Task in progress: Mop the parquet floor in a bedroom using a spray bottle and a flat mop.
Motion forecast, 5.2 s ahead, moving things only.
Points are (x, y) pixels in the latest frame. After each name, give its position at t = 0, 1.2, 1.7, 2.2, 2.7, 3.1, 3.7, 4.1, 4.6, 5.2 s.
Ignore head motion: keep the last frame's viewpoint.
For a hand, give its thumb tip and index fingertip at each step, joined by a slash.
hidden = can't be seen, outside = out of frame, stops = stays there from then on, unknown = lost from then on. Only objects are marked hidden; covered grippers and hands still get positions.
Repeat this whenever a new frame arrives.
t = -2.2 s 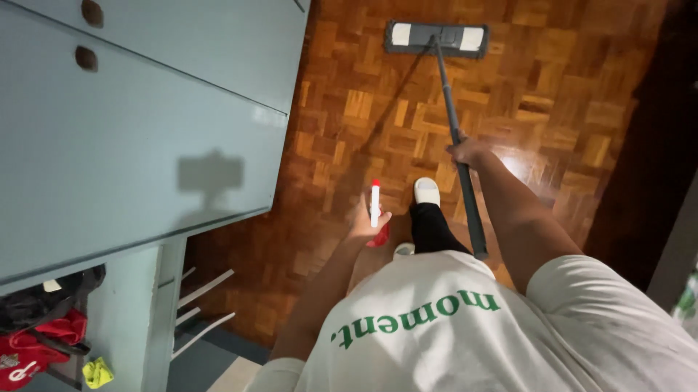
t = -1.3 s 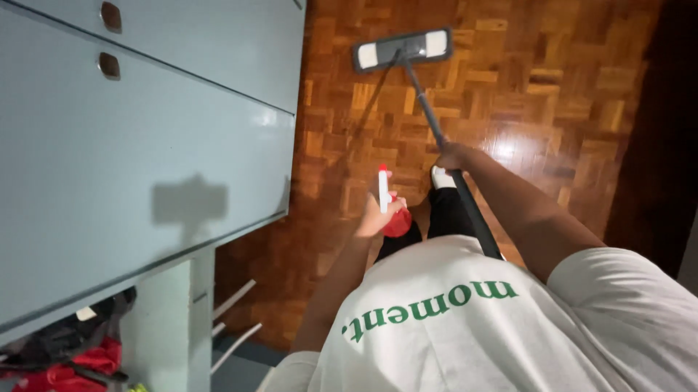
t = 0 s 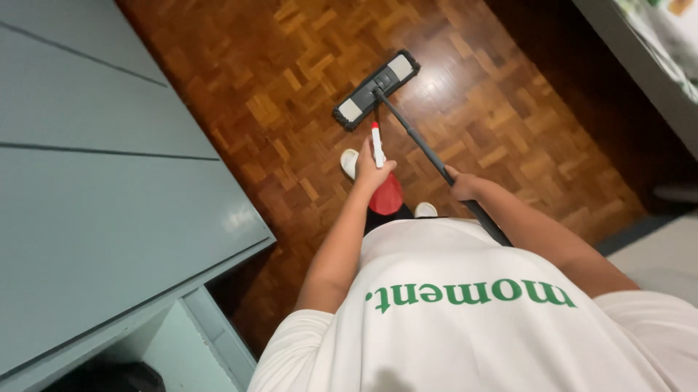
gray flat mop: (409, 127) (448, 154) (445, 164) (461, 173) (462, 166) (460, 162) (444, 110) (438, 86) (440, 46) outside
red and white spray bottle: (382, 174) (419, 185) (431, 193) (431, 205) (423, 208) (422, 208) (396, 148) (380, 125) (378, 107) (403, 54)
left hand: (394, 166)/(376, 137) (437, 175)/(428, 160) (447, 189)/(445, 168) (446, 190)/(442, 177) (435, 197)/(429, 181) (434, 201)/(430, 181) (405, 148)/(406, 128) (390, 120)/(395, 102) (388, 105)/(393, 84) (412, 52)/(415, 35)
right hand: (455, 191)/(445, 168) (476, 229)/(474, 202) (465, 235)/(466, 207) (475, 250)/(478, 220) (478, 247)/(482, 219) (471, 234)/(477, 212) (445, 177)/(456, 161) (435, 150)/(446, 136) (435, 112)/(448, 100) (452, 14)/(464, 6)

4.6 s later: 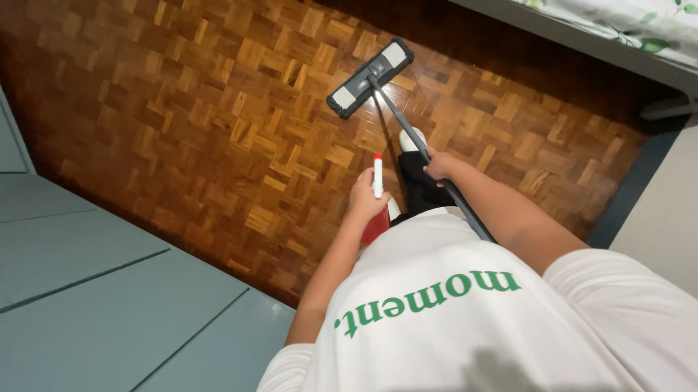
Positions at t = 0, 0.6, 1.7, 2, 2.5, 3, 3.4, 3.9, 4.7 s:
gray flat mop: (397, 112) (379, 34) (394, 33) (417, 76) (440, 107) (430, 73) (425, 5) (425, 5) (483, 116)
red and white spray bottle: (377, 198) (376, 147) (371, 137) (379, 165) (389, 178) (393, 163) (398, 131) (400, 125) (423, 203)
left hand: (386, 194)/(379, 172) (383, 142)/(376, 124) (382, 130)/(370, 107) (394, 161)/(386, 138) (405, 175)/(398, 149) (407, 160)/(398, 136) (412, 126)/(402, 103) (413, 118)/(399, 95) (441, 203)/(436, 179)
right hand: (425, 169)/(428, 151) (395, 85)/(399, 70) (407, 79)/(414, 69) (430, 125)/(438, 115) (457, 160)/(465, 156) (442, 125)/(453, 128) (434, 53)/(441, 62) (437, 67)/(443, 57) (501, 175)/(505, 167)

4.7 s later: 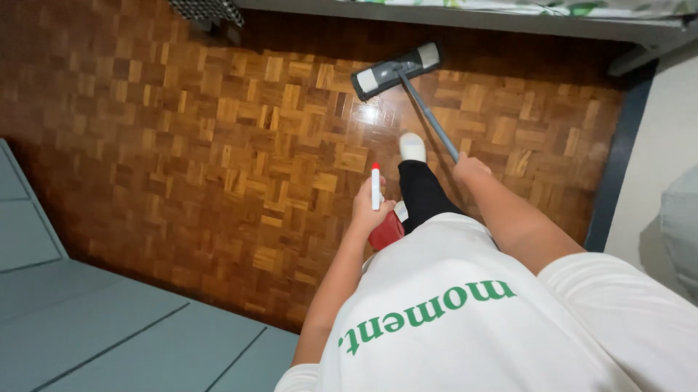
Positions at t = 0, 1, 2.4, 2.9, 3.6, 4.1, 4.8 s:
gray flat mop: (428, 112) (473, 197) (484, 238) (487, 240) (508, 233) (496, 180) (478, 119)
red and white spray bottle: (378, 208) (438, 263) (476, 302) (487, 315) (489, 300) (447, 249) (417, 192)
left hand: (395, 204)/(386, 182) (452, 257)/(446, 239) (491, 305)/(488, 287) (500, 318)/(499, 297) (499, 302)/(503, 271) (460, 248)/(454, 217) (431, 192)/(426, 158)
right hand: (459, 164)/(464, 155) (501, 262)/(509, 246) (508, 296)/(511, 279) (511, 307)/(513, 290) (522, 303)/(526, 288) (507, 246)/(512, 233) (476, 172)/(480, 177)

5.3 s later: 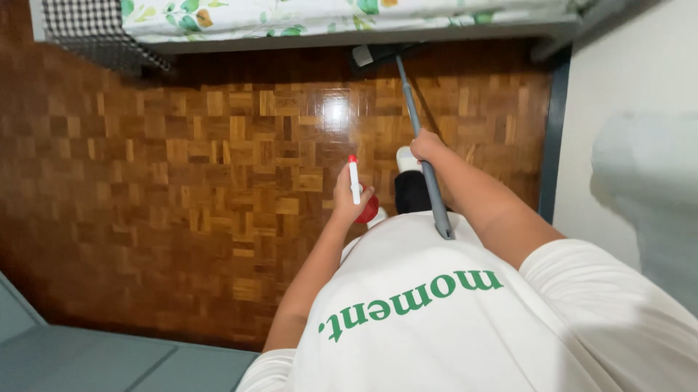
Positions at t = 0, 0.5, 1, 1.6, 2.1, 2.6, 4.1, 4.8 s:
gray flat mop: (407, 89) (406, 65) (421, 107) (449, 181) (471, 237) (477, 270) (484, 182) (501, 111)
red and white spray bottle: (358, 194) (378, 168) (370, 199) (399, 243) (428, 286) (442, 324) (425, 227) (452, 190)
left hand: (372, 191)/(354, 161) (391, 165)/(371, 135) (386, 198)/(370, 166) (411, 250)/(409, 215) (439, 293)/(440, 259) (453, 333)/(457, 299) (437, 235)/(436, 201) (467, 197)/(462, 161)
right hand: (412, 145)/(420, 143) (414, 123)/(422, 118) (437, 160)/(444, 153) (456, 246)/(465, 236) (472, 305)/(480, 294) (472, 340)/(480, 326) (477, 249)/(490, 229) (503, 180)/(508, 165)

